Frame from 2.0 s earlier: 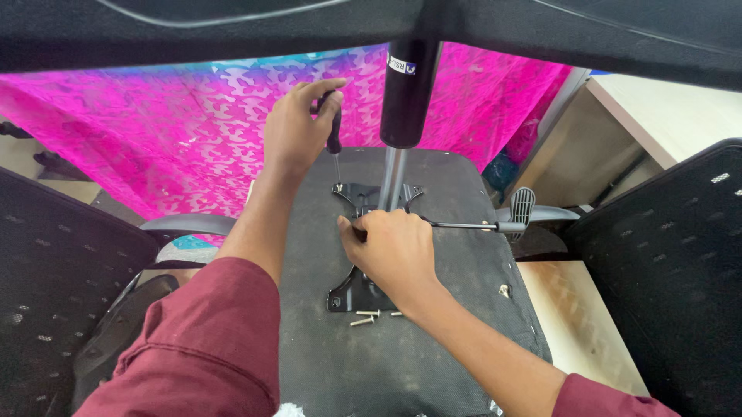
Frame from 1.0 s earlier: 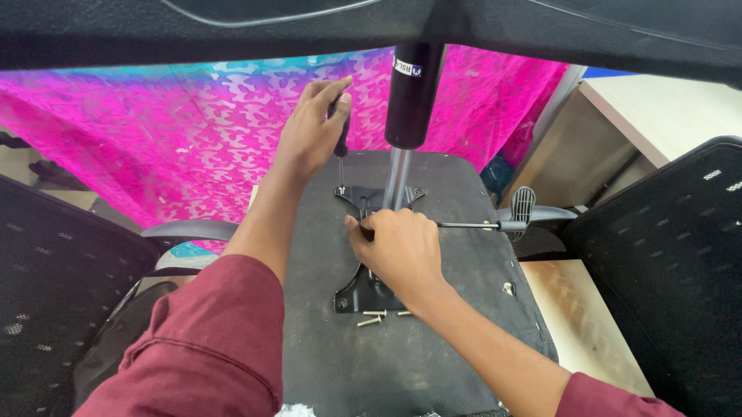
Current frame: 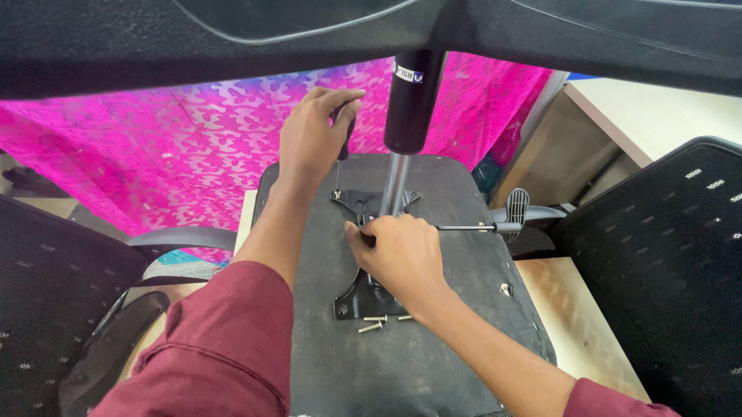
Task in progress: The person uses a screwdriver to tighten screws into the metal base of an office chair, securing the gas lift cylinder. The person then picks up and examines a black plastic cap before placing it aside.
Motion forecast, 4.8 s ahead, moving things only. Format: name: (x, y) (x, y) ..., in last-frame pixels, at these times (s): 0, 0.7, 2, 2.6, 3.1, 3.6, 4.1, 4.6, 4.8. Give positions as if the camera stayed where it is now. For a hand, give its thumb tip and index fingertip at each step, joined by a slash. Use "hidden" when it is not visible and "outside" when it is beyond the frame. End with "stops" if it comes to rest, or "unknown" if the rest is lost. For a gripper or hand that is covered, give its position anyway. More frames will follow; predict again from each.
left hand: (354, 107)/(357, 96) (347, 107)/(349, 87) (344, 117)/(342, 96) (346, 104)/(348, 74) (344, 101)/(352, 79) (348, 112)/(345, 94) (344, 111)/(344, 89) (342, 95)/(346, 77) (341, 112)/(341, 95)

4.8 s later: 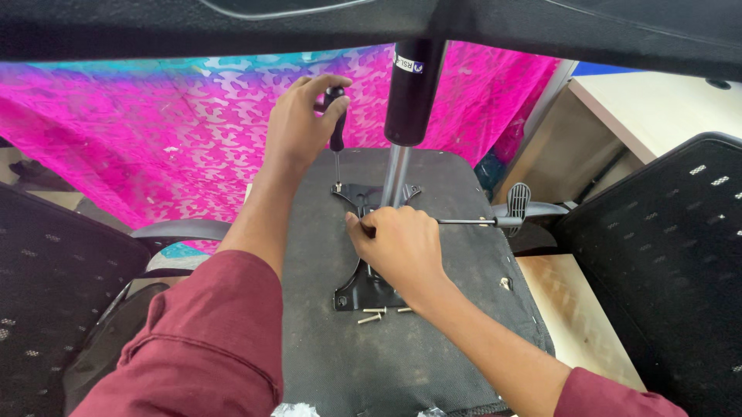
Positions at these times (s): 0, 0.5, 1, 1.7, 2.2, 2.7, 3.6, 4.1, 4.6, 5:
left hand: (343, 106)/(343, 89) (341, 106)/(338, 93) (347, 80)/(343, 56) (346, 87)/(335, 61) (348, 93)/(353, 76) (347, 108)/(344, 88) (352, 91)/(347, 58) (350, 104)/(352, 85) (355, 103)/(347, 81) (344, 105)/(345, 79)

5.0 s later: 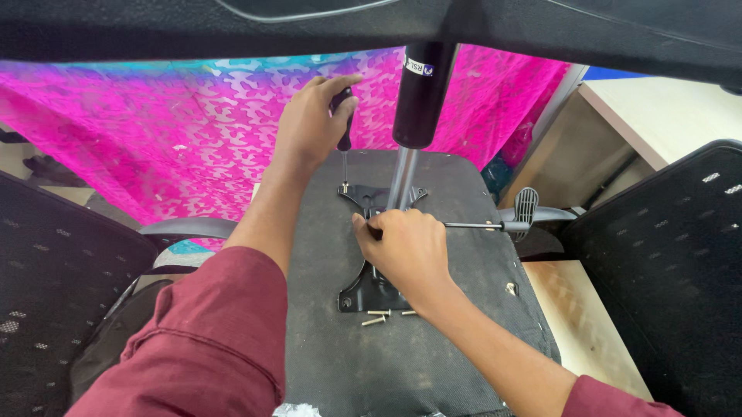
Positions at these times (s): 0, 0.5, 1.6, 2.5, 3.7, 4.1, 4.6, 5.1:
left hand: (351, 106)/(352, 80) (361, 99)/(354, 74) (359, 100)/(351, 82) (371, 86)/(368, 53) (353, 92)/(357, 66) (354, 104)/(350, 82) (348, 86)/(348, 58) (349, 84)/(348, 59)

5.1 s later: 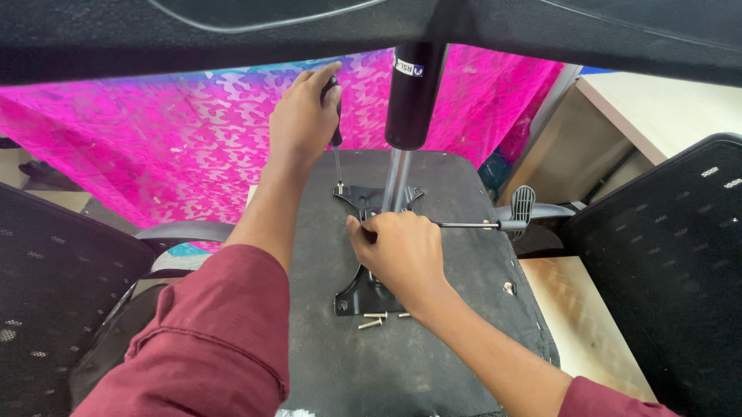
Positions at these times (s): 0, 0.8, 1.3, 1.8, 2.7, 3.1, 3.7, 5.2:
black-handled screwdriver: (335, 131) (334, 130) (335, 130) (336, 133) (330, 173) (366, 228) stops
left hand: (340, 85)/(339, 60) (339, 88)/(338, 70) (345, 88)/(340, 71) (350, 91)/(346, 55) (340, 117)/(338, 96) (374, 175)/(357, 174) (340, 183)/(339, 177) (333, 185)/(333, 182)
right hand: (348, 220)/(371, 239) (347, 219)/(370, 239) (348, 219)/(371, 240) (347, 220)/(370, 239) (343, 204)/(373, 232) (345, 221)/(370, 242) (349, 213)/(375, 239) (347, 215)/(369, 238)

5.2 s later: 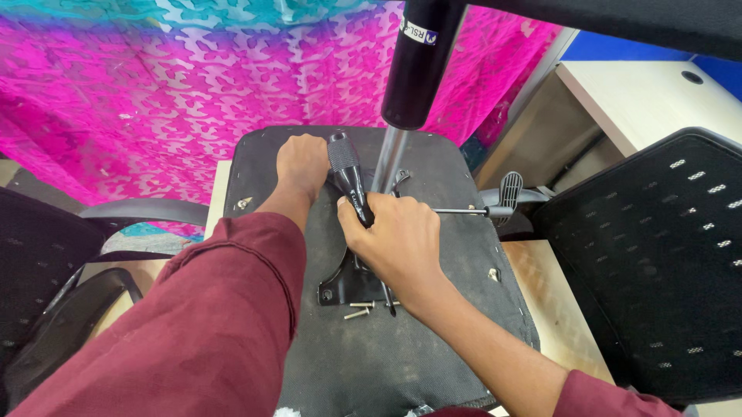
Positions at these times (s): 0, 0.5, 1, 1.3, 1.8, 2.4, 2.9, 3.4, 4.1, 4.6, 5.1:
black-handled screwdriver: (364, 214) (365, 215) (366, 214) (363, 215) (365, 217) (365, 215) (405, 213) (525, 240) (598, 296) (603, 324) (611, 343)
silver screw: hidden hidden hidden hidden hidden hidden (326, 292) (354, 320) stops
left hand: (318, 166)/(318, 163) (317, 167)/(318, 163) (321, 157)/(318, 161) (325, 166)/(320, 163) (314, 170)/(315, 164) (328, 158)/(314, 164) (322, 299)/(311, 293) (356, 323)/(348, 309) (537, 356)/(531, 342) (537, 374)/(533, 359) (534, 371)/(535, 361)
right hand: (343, 200)/(365, 225) (343, 201)/(368, 226) (344, 199)/(368, 226) (342, 201)/(368, 228) (343, 202)/(367, 226) (342, 199)/(373, 228) (394, 194)/(379, 232) (514, 232)/(498, 224) (598, 274)/(636, 239) (605, 294)/(641, 272) (664, 310)/(676, 301)

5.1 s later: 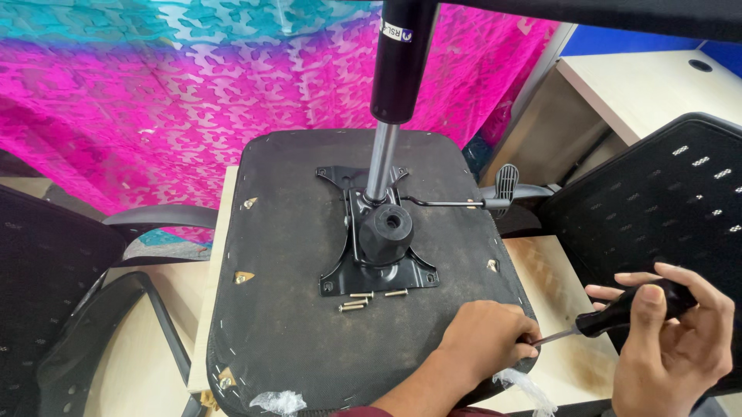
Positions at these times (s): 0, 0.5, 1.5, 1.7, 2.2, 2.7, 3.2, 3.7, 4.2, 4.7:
black-handled screwdriver: (604, 320) (601, 311) (587, 305) (596, 303) (602, 300) (599, 294) (591, 288) (588, 293) (589, 288) (591, 287)
left hand: (534, 354)/(534, 344) (532, 354)/(531, 343) (593, 336)/(588, 285) (606, 327)/(602, 275) (611, 327)/(616, 266) (610, 321)/(601, 269) (605, 314)/(588, 267) (601, 318)/(591, 260) (598, 314)/(594, 260) (607, 311)/(597, 255)
right hand: (649, 280)/(662, 272) (642, 276)/(649, 260) (630, 275)/(627, 253) (634, 267)/(637, 245) (655, 272)/(657, 237) (644, 265)/(645, 233) (610, 268)/(625, 246) (609, 261)/(623, 238) (621, 258)/(642, 222) (631, 259)/(623, 230)

